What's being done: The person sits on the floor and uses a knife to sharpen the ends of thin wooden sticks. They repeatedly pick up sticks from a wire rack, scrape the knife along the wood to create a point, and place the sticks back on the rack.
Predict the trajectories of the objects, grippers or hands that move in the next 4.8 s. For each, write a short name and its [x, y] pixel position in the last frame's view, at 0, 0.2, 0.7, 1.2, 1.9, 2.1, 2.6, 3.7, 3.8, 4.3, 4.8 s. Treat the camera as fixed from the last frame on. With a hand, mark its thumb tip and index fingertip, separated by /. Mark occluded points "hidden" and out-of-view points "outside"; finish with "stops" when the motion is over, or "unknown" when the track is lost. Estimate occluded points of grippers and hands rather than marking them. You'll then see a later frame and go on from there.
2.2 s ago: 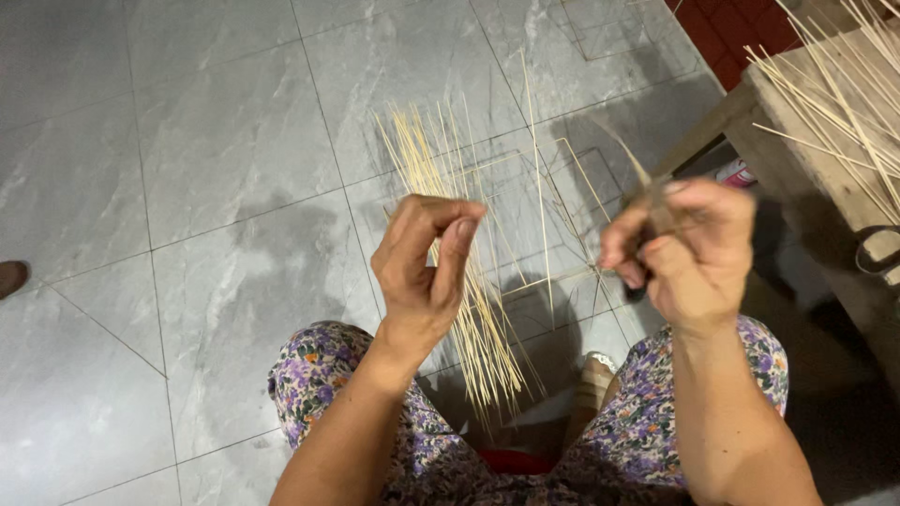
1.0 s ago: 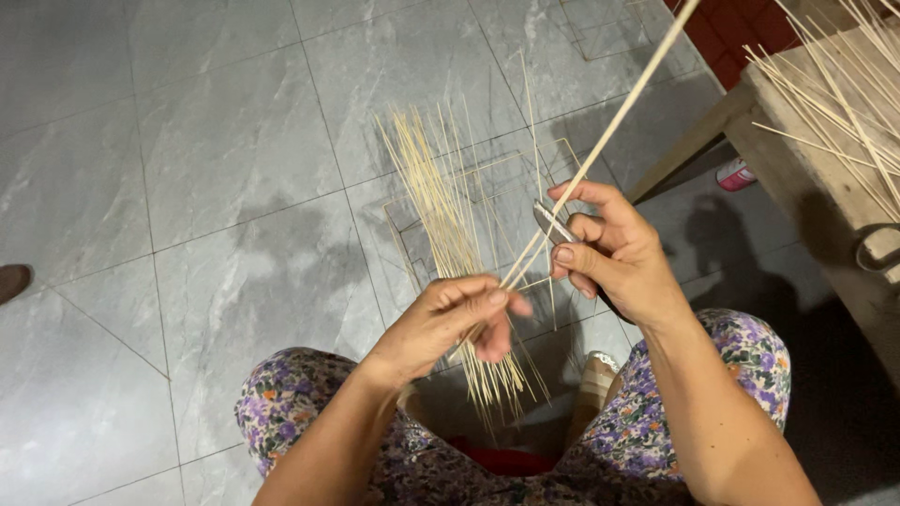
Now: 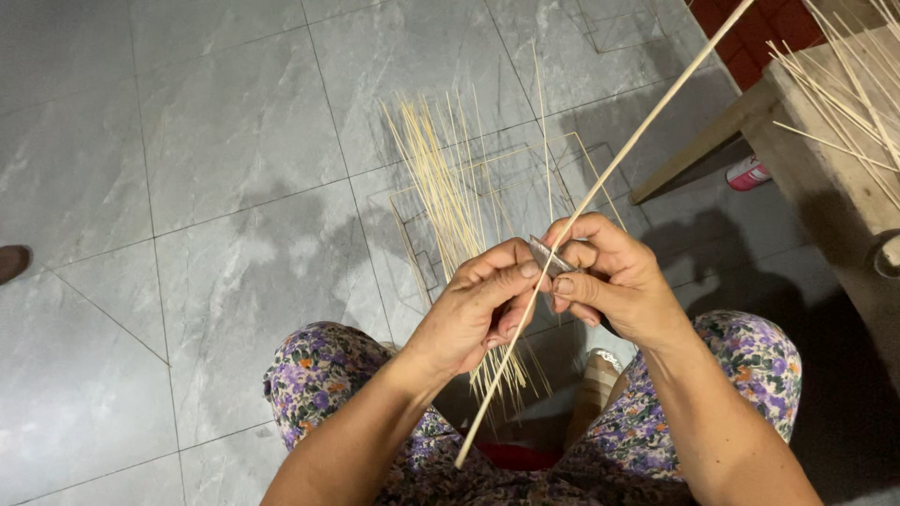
black-handled knife: [571, 275] [575, 276] [567, 269] [572, 287] [588, 264] [574, 264] [593, 286] [621, 296] [597, 310] [702, 261] [705, 261]
long bamboo stick: [574, 219] [575, 218] [582, 212] [585, 216] [596, 211] [588, 206] [587, 215] [469, 185] [493, 192] [459, 117] [460, 117]
thin bamboo sliver: hidden hidden hidden [472, 378] [489, 359] hidden hidden [487, 229] [512, 253] [645, 229] hidden
left hand: [529, 263]/[540, 286] [531, 264]/[542, 288] [544, 280]/[539, 288] [533, 283]/[538, 317] [523, 276]/[550, 303] [540, 276]/[549, 295] [532, 291]/[536, 316] [481, 264]/[486, 263] [513, 267]/[515, 267] [488, 228]/[492, 217] [508, 244]/[508, 232]
right hand: [560, 280]/[551, 243] [560, 275]/[551, 240] [558, 275]/[553, 243] [564, 290]/[556, 260] [581, 265]/[576, 241] [563, 272]/[561, 244] [571, 260]/[570, 237] [593, 233]/[586, 213] [554, 246]/[545, 230] [713, 186]/[719, 186] [736, 165]/[706, 175]

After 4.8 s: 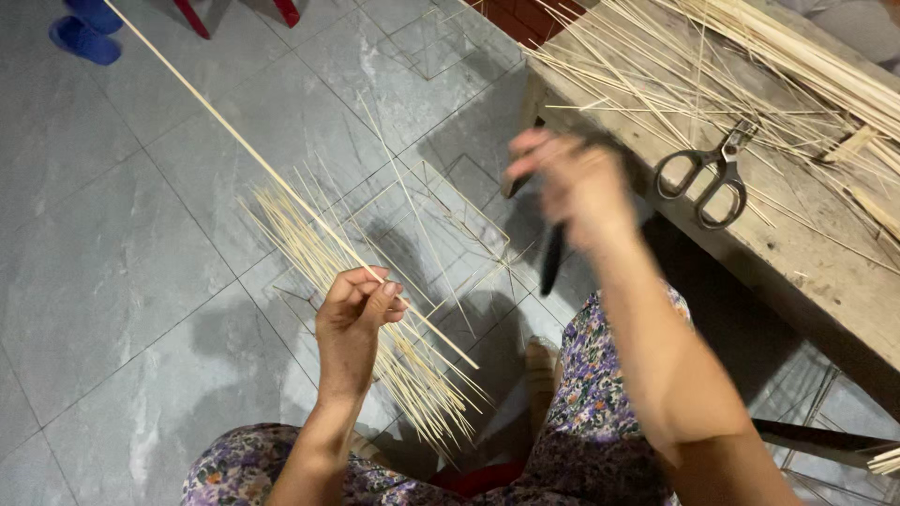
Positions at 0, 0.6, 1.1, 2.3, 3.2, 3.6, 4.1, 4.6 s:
black-handled knife: [558, 236] [554, 251] [551, 259] [516, 303] [494, 362] [504, 383] [516, 371] [520, 368]
long bamboo stick: [292, 191] [229, 229] [264, 237] hidden hidden hidden hidden hidden
thin bamboo stick: [415, 211] [415, 211] [415, 211] [426, 209] [321, 236] [304, 239] [302, 263] [334, 273]
left hand: [387, 286]/[384, 274] [191, 233]/[196, 227] [126, 252]/[111, 234] [348, 285]/[336, 259] [362, 248]/[367, 230] [322, 245]/[322, 224] [321, 263]/[327, 246] [352, 279]/[357, 259]
right hand: [545, 149]/[529, 165] [486, 257]/[492, 256] [502, 245]/[505, 240] [476, 287]/[494, 284] [436, 348]/[439, 355] [434, 369]/[437, 375] [477, 332]/[460, 350] [481, 332]/[460, 315]

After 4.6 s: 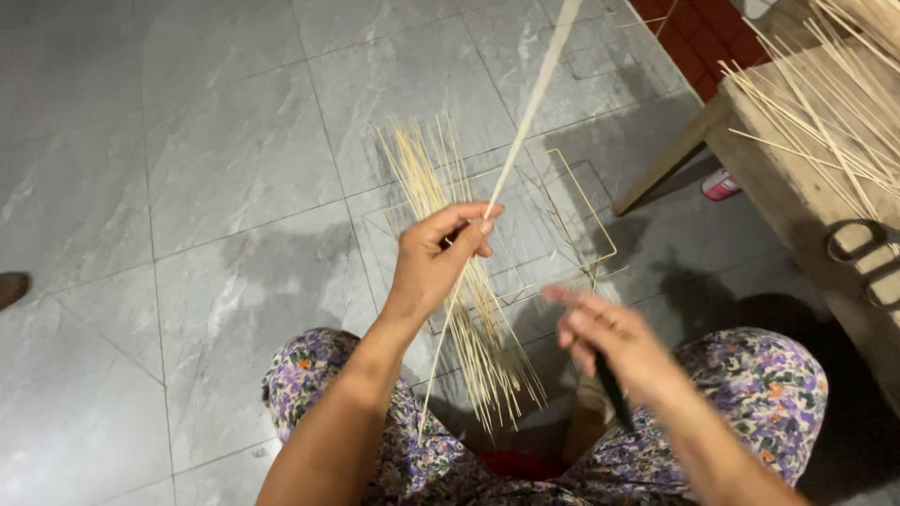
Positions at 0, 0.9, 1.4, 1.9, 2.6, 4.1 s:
black-handled knife: [602, 368] [578, 241] [641, 211] [748, 208] [577, 258] [568, 251]
thin bamboo stick: [489, 211] [575, 192] [625, 171] [583, 209] [548, 171] [575, 184]
left hand: [487, 227]/[495, 211] [521, 230]/[531, 222] [464, 261]/[474, 256] [384, 278]/[403, 268] [488, 222]/[497, 221] [505, 240]/[520, 251]
right hand: [576, 321]/[554, 301] [559, 234]/[552, 202] [630, 193]/[624, 166] [751, 167]/[749, 148] [556, 249]/[548, 189] [553, 247]/[529, 202]

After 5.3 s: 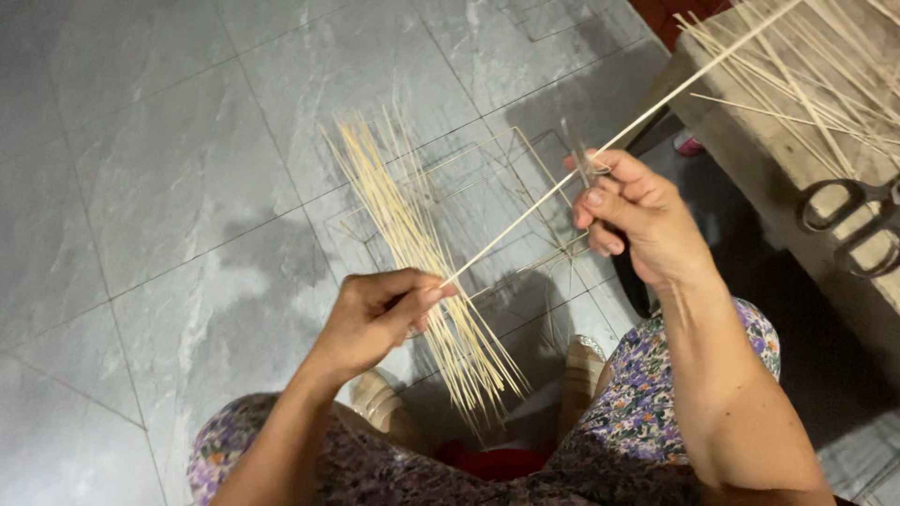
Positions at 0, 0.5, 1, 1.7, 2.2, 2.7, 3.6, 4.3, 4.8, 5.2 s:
black-handled knife: [607, 222] [741, 217] [512, 284] [554, 232] [576, 236] [733, 180] [533, 261] [714, 198] [504, 268] [543, 216]
thin bamboo stick: [605, 150] [336, 142] [350, 195] [529, 172] [549, 167] [517, 187] [562, 175] [366, 146] [434, 225] [491, 203]
left hand: [433, 291]/[447, 292] [323, 247]/[338, 240] [388, 185]/[392, 180] [455, 239]/[462, 222] [441, 259]/[452, 251] [378, 273]/[390, 266] [470, 252]/[473, 240] [340, 230]/[352, 227] [426, 173]/[429, 160] [401, 178]/[391, 151]
right hand: [588, 191]/[573, 166] [775, 125]/[778, 105] [491, 275]/[463, 228] [540, 217]/[516, 174] [553, 197]/[543, 172] [751, 108]/[749, 94] [511, 251]/[492, 208] [730, 130]/[733, 98] [466, 266]/[464, 259] [529, 228]/[544, 224]

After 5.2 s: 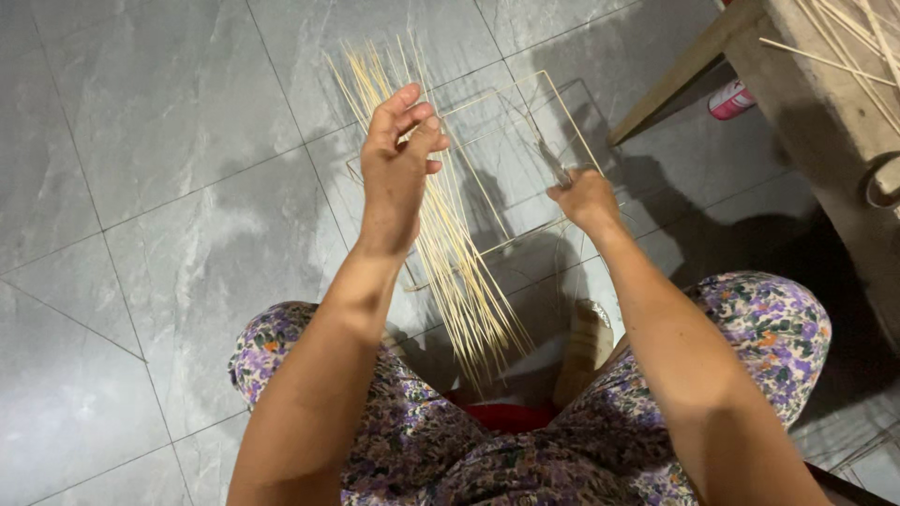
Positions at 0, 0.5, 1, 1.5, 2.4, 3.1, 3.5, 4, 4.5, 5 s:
black-handled knife: [565, 180] [566, 173] [490, 211] [507, 203] [593, 182] [592, 192] [615, 199] [574, 211] [579, 207] [644, 175]
thin bamboo stick: [530, 153] [547, 149] [552, 188] stops
thin bamboo stick: hidden hidden hidden [481, 125] [565, 95] [516, 129] [509, 127] [591, 130] [577, 133] [568, 155]
left hand: [430, 120]/[420, 91] [409, 118]/[396, 88] [417, 127]/[410, 101] [427, 137]/[420, 112] [502, 198]/[504, 163] [496, 175]/[513, 162] [492, 173]/[506, 157] [518, 199]/[531, 190] [504, 196]/[515, 187] [479, 217]/[495, 209]
right hand: [549, 192]/[565, 189] [551, 188]/[578, 181] [471, 217]/[483, 219] [489, 207]/[504, 207] [545, 162]/[553, 161] [569, 156]/[544, 129] [596, 152]/[574, 115] [551, 196]/[536, 163] [554, 185]/[542, 148] [630, 139]/[616, 120]

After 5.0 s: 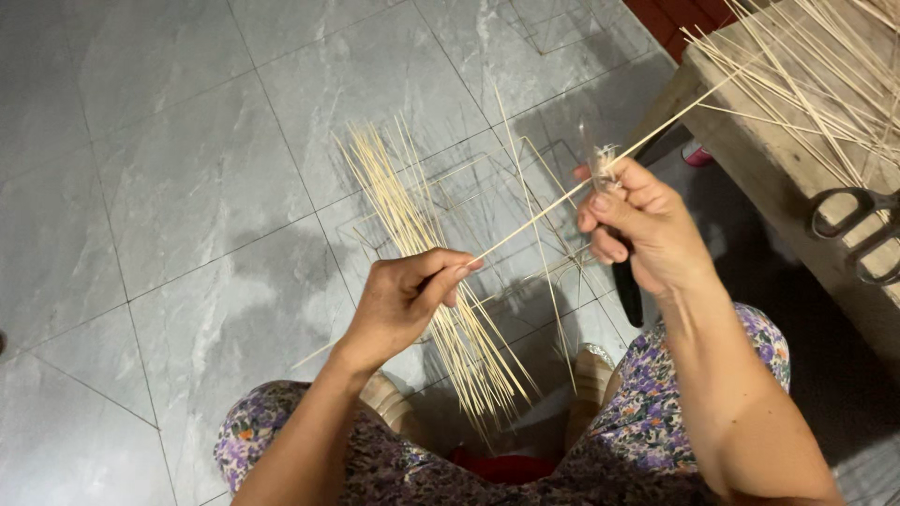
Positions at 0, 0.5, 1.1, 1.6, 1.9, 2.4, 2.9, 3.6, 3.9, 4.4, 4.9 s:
black-handled knife: [612, 228] [747, 193] [593, 275] [565, 268] [649, 226] [552, 279] [611, 248] [788, 252] [572, 272] [626, 248] [756, 239]
thin bamboo stick: [541, 214] [481, 250] [497, 221] [553, 213] [557, 224] [569, 221] [559, 231] [440, 213] [542, 214] [546, 229] [491, 213]
left hand: [465, 272]/[480, 263] [385, 293]/[398, 286] [456, 255]/[470, 257] [483, 261]/[497, 264] [454, 284]/[468, 286] [484, 272]/[497, 274] [467, 288]/[476, 294] [394, 254]/[406, 256] [473, 258]/[485, 265] [459, 275]/[471, 281] [376, 218]/[389, 219]
right hand: [596, 197]/[583, 180] [751, 153]/[745, 147] [562, 252]/[549, 203] [544, 252]/[534, 224] [641, 198]/[636, 172] [527, 267]/[521, 244] [594, 224]/[585, 213] [863, 163]/[860, 156] [552, 257]/[540, 211] [619, 215]/[604, 189] [804, 165]/[805, 146]

